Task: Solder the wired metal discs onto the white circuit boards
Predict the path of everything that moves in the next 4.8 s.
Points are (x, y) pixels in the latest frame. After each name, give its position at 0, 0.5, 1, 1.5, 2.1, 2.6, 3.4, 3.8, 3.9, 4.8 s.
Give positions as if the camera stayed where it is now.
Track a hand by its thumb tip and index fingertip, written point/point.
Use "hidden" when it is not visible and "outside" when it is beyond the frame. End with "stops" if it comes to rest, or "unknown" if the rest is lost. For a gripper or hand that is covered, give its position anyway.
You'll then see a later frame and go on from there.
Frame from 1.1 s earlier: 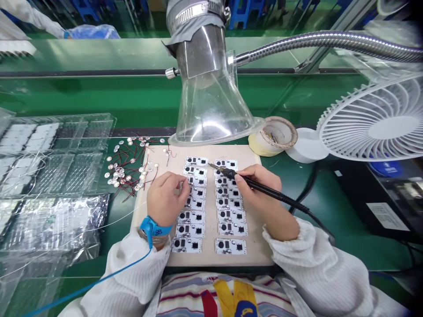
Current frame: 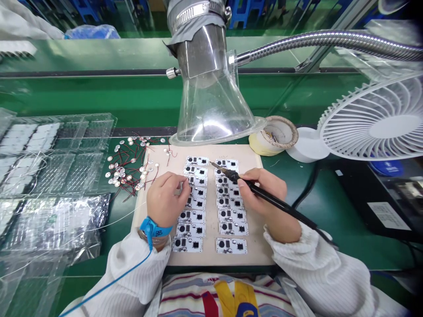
black soldering iron: (256, 189) (254, 194) (252, 199) (252, 197) (256, 197) (253, 198) (252, 199) stops
left hand: (185, 180)/(186, 184) (185, 186)/(186, 189) (185, 186)/(187, 189) stops
right hand: (240, 182)/(242, 183) (237, 186)/(239, 186) (236, 190)/(237, 190) (237, 190)/(239, 190) (242, 190)/(243, 192) (236, 190)/(238, 191) (239, 192)/(240, 194) stops

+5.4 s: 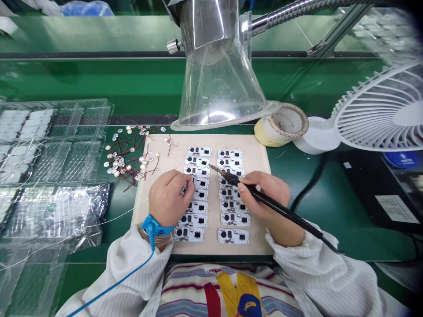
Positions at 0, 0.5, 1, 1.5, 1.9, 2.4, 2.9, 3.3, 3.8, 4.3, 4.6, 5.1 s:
black soldering iron: (256, 194) (256, 194) (257, 195) (259, 194) (233, 204) (314, 180) (307, 180) (304, 179) (306, 183) (304, 185) stops
thin silver solder wire: (121, 214) (120, 215) (121, 215) (120, 215) (118, 229) (136, 215) (137, 195) stops
left hand: (189, 179)/(191, 182) (189, 179)/(192, 182) (190, 180)/(191, 182) (189, 179)/(190, 181) (200, 202)/(203, 203) (217, 183)/(217, 189) (219, 166)/(218, 171) (220, 166)/(220, 172) stops
right hand: (241, 184)/(243, 186) (241, 184)/(243, 186) (242, 185)/(243, 187) (245, 185)/(247, 188) (230, 192)/(217, 189) (288, 173)/(286, 165) (283, 168)/(285, 170) (280, 167)/(282, 169) (284, 170)/(285, 173) (281, 171)/(283, 174) (279, 171)/(283, 174) (284, 171)/(286, 175)

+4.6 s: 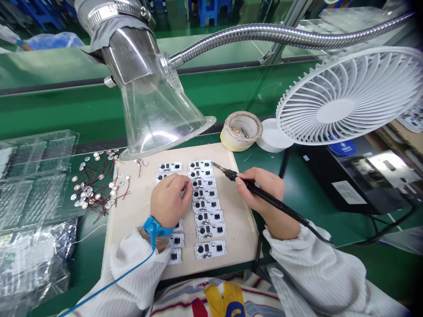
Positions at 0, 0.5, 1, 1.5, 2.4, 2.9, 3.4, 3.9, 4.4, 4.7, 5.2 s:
right hand: (238, 178)/(241, 181) (241, 178)/(244, 182) (240, 179)/(243, 182) (240, 180)/(243, 185) (241, 181)/(243, 186) (240, 181)/(243, 186) (241, 182)/(244, 187) (241, 183)/(244, 188) (243, 182)/(246, 188) (244, 186)/(248, 190) (240, 183)/(243, 187)

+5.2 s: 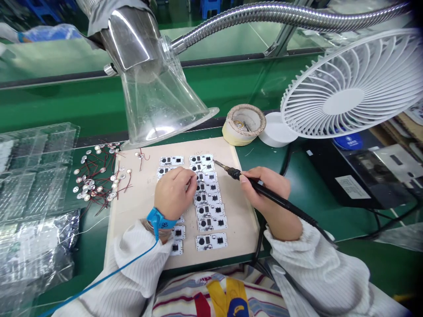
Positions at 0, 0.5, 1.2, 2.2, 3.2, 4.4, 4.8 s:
black soldering iron: (261, 188) (263, 190) (262, 191) (262, 194) (263, 197) stops
right hand: (242, 176)/(245, 180) (245, 178)/(247, 181) (245, 179)/(247, 183) (244, 182)/(245, 185) (246, 183)/(247, 188) (243, 184)/(246, 188) (246, 185)/(249, 189)

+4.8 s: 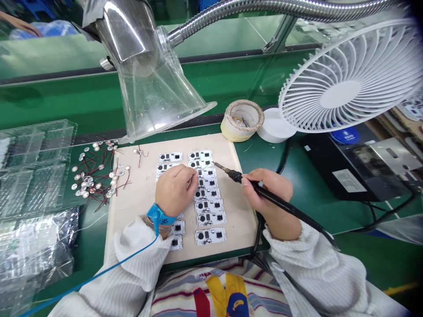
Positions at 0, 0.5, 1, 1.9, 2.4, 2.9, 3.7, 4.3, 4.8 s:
black soldering iron: (262, 191) (261, 191) (260, 191) (261, 192) (262, 193) (261, 193) (227, 210) (238, 163) (232, 162)
thin silver solder wire: (98, 219) (99, 220) (100, 218) (100, 218) (101, 218) (100, 218) (66, 260) (81, 237) (84, 233)
left hand: (195, 173)/(195, 177) (195, 173)/(195, 177) (196, 173)/(196, 176) (197, 174)/(197, 178) (197, 174)/(196, 178) (197, 174)/(196, 178) (194, 216)/(195, 215) (159, 193)/(160, 197) (160, 194)/(161, 196)
right hand: (244, 179)/(247, 183) (243, 178)/(245, 183) (242, 179)/(246, 184) (244, 179)/(246, 184) (244, 180)/(246, 185) (244, 181)/(247, 187) (221, 198)/(212, 202) (222, 160)/(227, 162) (217, 161)/(219, 163)

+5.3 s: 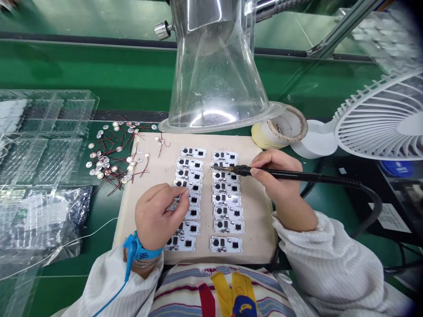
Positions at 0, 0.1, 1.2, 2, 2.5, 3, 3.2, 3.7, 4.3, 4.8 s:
black soldering iron: (271, 173) (271, 174) (271, 174) (308, 189) (364, 177) (248, 217) (246, 219) (312, 208) (310, 221) (353, 191)
thin silver solder wire: (106, 224) (106, 224) (107, 223) (103, 229) (84, 272) (70, 282) (71, 274) (100, 246) (118, 231) (106, 237)
left hand: (186, 191)/(187, 194) (186, 191)/(187, 193) (188, 189)/(188, 192) (184, 188)/(183, 188) (187, 214)/(190, 210) (184, 232)/(193, 227) (186, 238)/(193, 240) (198, 216)/(198, 219) (209, 202)/(207, 206) (195, 206)/(195, 209)
right hand: (252, 168)/(256, 171) (252, 169)/(255, 171) (252, 168)/(256, 171) (288, 180)/(290, 180) (350, 167)/(346, 155) (227, 207)/(237, 201) (234, 214)/(232, 212) (295, 204)/(294, 194) (290, 210)/(292, 207) (331, 177)/(334, 165)

